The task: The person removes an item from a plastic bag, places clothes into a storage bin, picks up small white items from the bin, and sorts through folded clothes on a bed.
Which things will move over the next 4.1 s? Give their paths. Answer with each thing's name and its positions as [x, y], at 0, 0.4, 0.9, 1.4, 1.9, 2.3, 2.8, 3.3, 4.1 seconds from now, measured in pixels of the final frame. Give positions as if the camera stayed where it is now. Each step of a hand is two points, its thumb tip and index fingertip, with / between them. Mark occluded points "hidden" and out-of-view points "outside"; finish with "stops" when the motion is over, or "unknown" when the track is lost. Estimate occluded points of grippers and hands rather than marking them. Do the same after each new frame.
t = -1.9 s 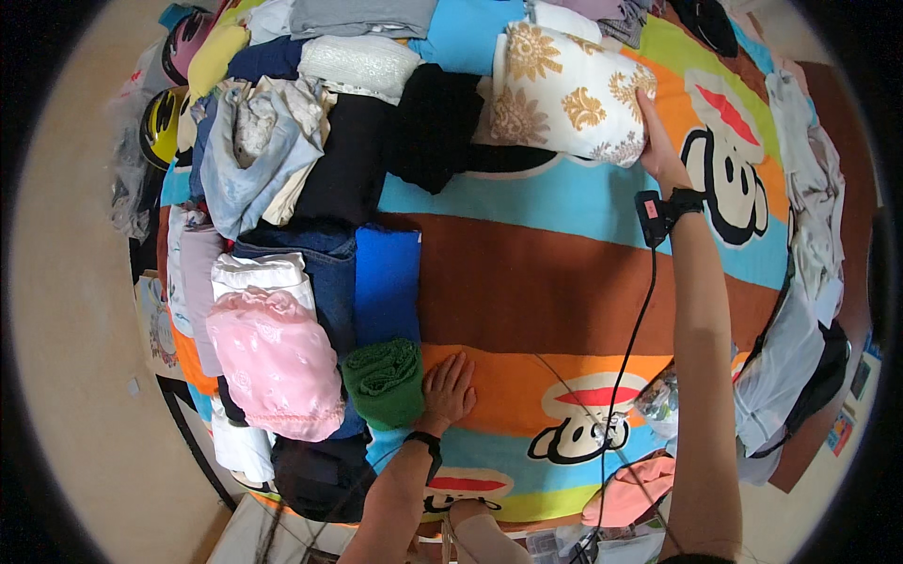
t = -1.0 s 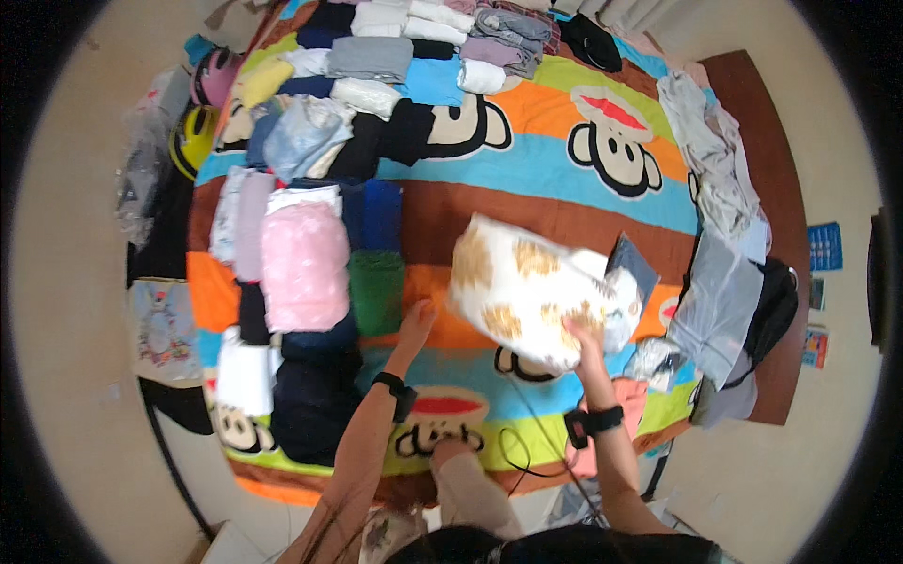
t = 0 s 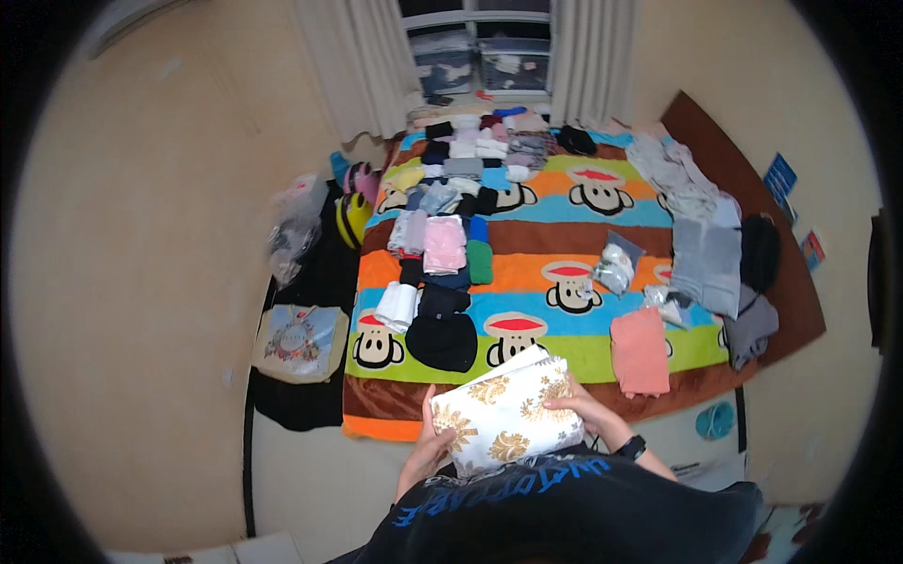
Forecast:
folded white cloth with gold floral pattern: [508, 412] [545, 481] [630, 533] outside hidden hidden outside outside outside
left hand: [457, 418]/[437, 385] [513, 508]/[486, 500] outside outside unknown
right hand: [547, 402]/[553, 368] [577, 467]/[563, 438] [650, 527]/[627, 521] outside unknown

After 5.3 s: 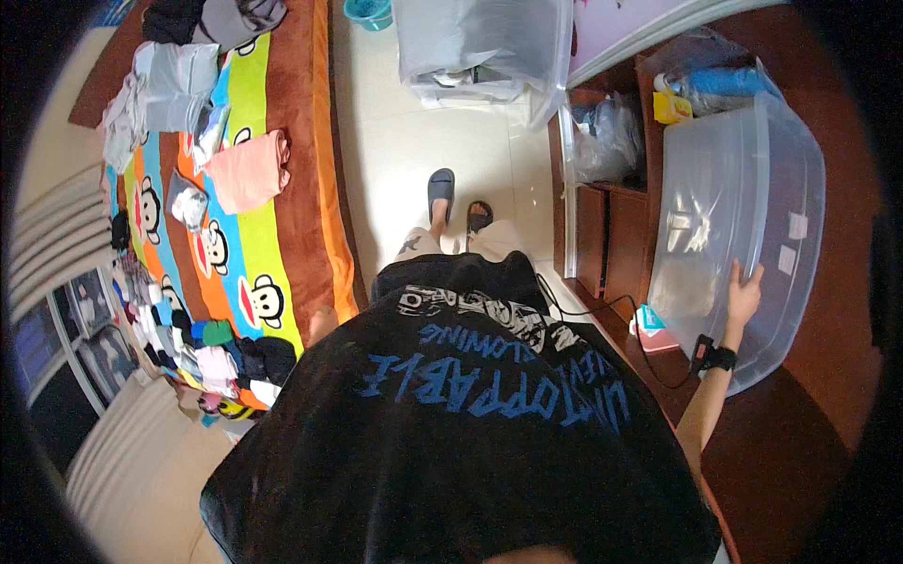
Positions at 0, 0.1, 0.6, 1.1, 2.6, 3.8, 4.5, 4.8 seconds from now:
left hand: [332, 307]/[333, 309] [357, 316]/[359, 319] [382, 319]/[389, 322] [389, 320]/[393, 324] [376, 365]/[372, 364] [371, 364]/[365, 364] [476, 229]/[470, 229] [447, 272]/[443, 269]
right hand: [735, 262]/[752, 264] [736, 263]/[754, 264] [735, 266]/[753, 264] [728, 240]/[742, 235] [524, 204]/[532, 193] [757, 265]/[767, 274] [758, 273]/[759, 284] [755, 274]/[759, 283]

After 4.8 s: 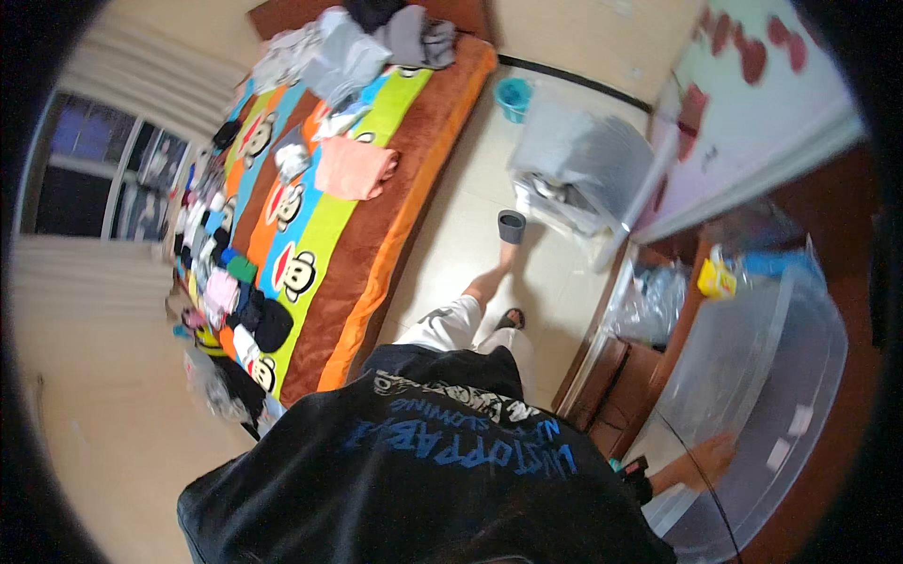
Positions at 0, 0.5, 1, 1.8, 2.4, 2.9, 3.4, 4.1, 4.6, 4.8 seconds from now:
folded salmon-pink garment: [356, 168] [356, 168] [356, 168] [356, 168] [354, 153] [322, 163] [258, 223] [648, 402] outside [777, 534]
left hand: [451, 321]/[449, 319] [397, 384]/[397, 384] [380, 361]/[385, 364] [314, 240]/[319, 242] [349, 217]/[354, 221] [349, 216]/[354, 222] [290, 176]/[280, 233] [710, 284]/[730, 332] [812, 347]/[817, 345] [808, 357]/[809, 349]
right hand: [727, 434]/[729, 448] [686, 312]/[705, 312] [333, 199]/[331, 188] [332, 132]/[344, 128] [337, 141]/[347, 145] [306, 145]/[315, 151] [288, 156]/[274, 179] [617, 404]/[625, 406] unknown

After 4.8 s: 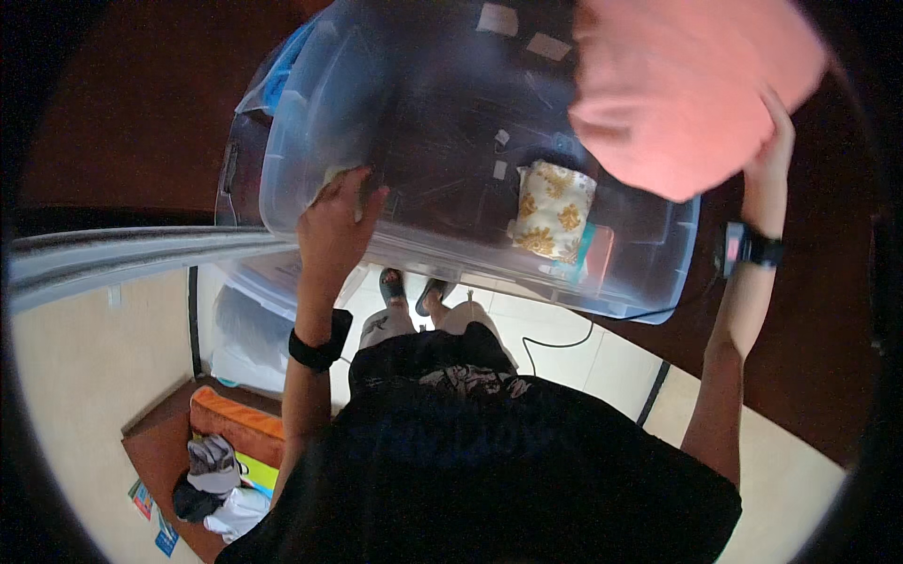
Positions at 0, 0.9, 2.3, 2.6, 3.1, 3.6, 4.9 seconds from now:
folded salmon-pink garment: [691, 87] [443, 183] [436, 181] [438, 174] [431, 180] [430, 187] hidden
left hand: [376, 194]/[363, 177] [364, 187]/[349, 168] [357, 197]/[346, 179] [355, 196]/[342, 180] [355, 204]/[343, 191] [409, 504]/[415, 494] outside
right hand: [750, 98]/[736, 75] [458, 156]/[456, 156] [441, 184]/[423, 166] [425, 221]/[406, 211] [426, 228]/[405, 217] [436, 232]/[418, 221] [348, 546]/[335, 547]

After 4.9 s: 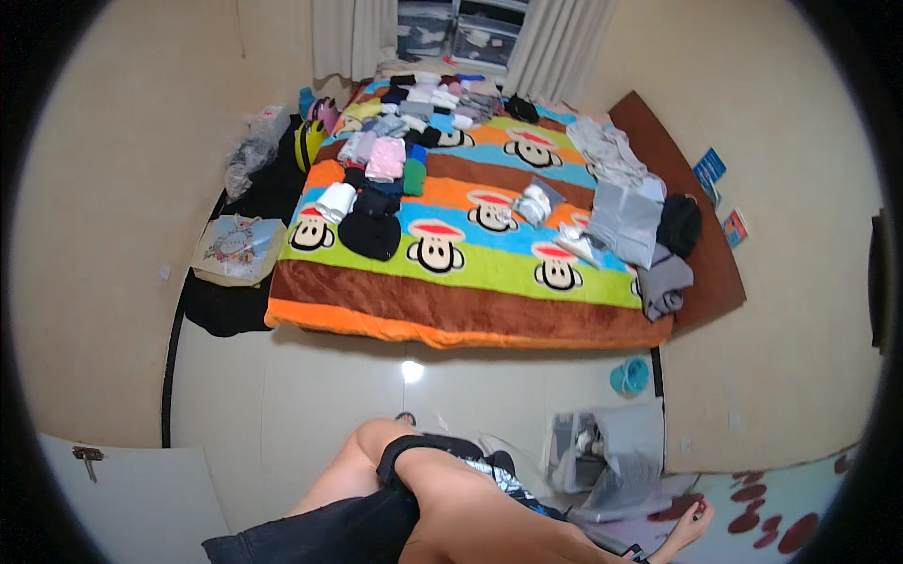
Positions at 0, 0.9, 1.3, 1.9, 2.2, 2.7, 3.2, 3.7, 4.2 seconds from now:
left hand: outside [692, 206]/[703, 207] [243, 404]/[254, 397] [55, 252]/[52, 240] [78, 149]/[81, 140] [101, 94]/[101, 96] [113, 70]/[112, 71] [223, 44]/[224, 46] [254, 16]/[258, 18]
right hand: [697, 504]/[704, 500] [549, 249]/[546, 244] [420, 303]/[418, 297] [289, 269]/[292, 264] [242, 228]/[248, 225] [228, 195]/[234, 193] [201, 192]/[207, 193] [258, 122]/[263, 123] [288, 76]/[293, 78]

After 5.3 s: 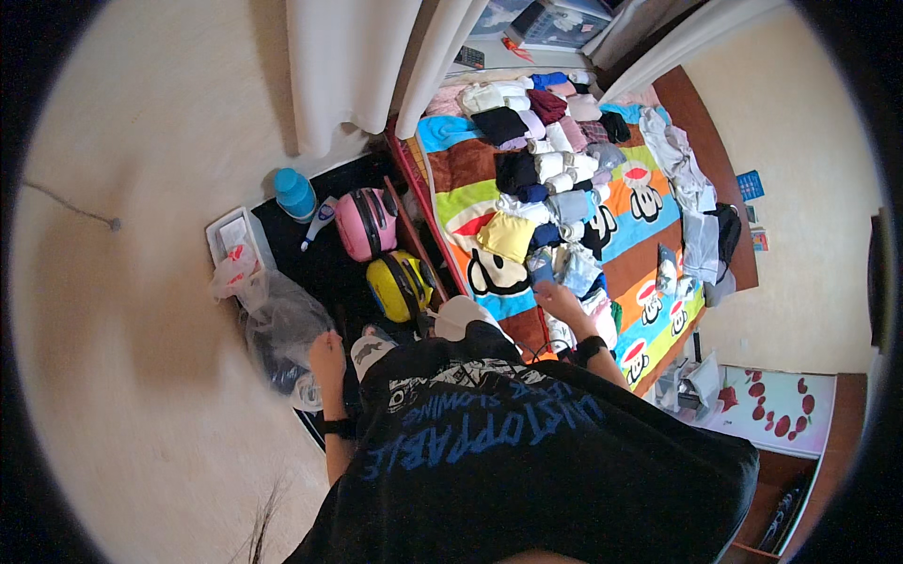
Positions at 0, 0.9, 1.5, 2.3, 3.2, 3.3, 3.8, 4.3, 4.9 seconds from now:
left hand: [334, 334]/[334, 340] [439, 347]/[430, 353] [365, 295]/[356, 298] [321, 275]/[317, 278] [366, 242]/[357, 240] [373, 239]/[364, 236] [370, 215]/[361, 217] [390, 151]/[387, 162] [373, 19]/[380, 39]
right hand: [534, 298]/[536, 290] [502, 203]/[502, 202] [494, 256]/[493, 258] [500, 357]/[498, 364] [514, 343]/[508, 346] [514, 344]/[508, 347] [520, 345]/[514, 347] [503, 326]/[498, 329] [394, 344]/[387, 344]

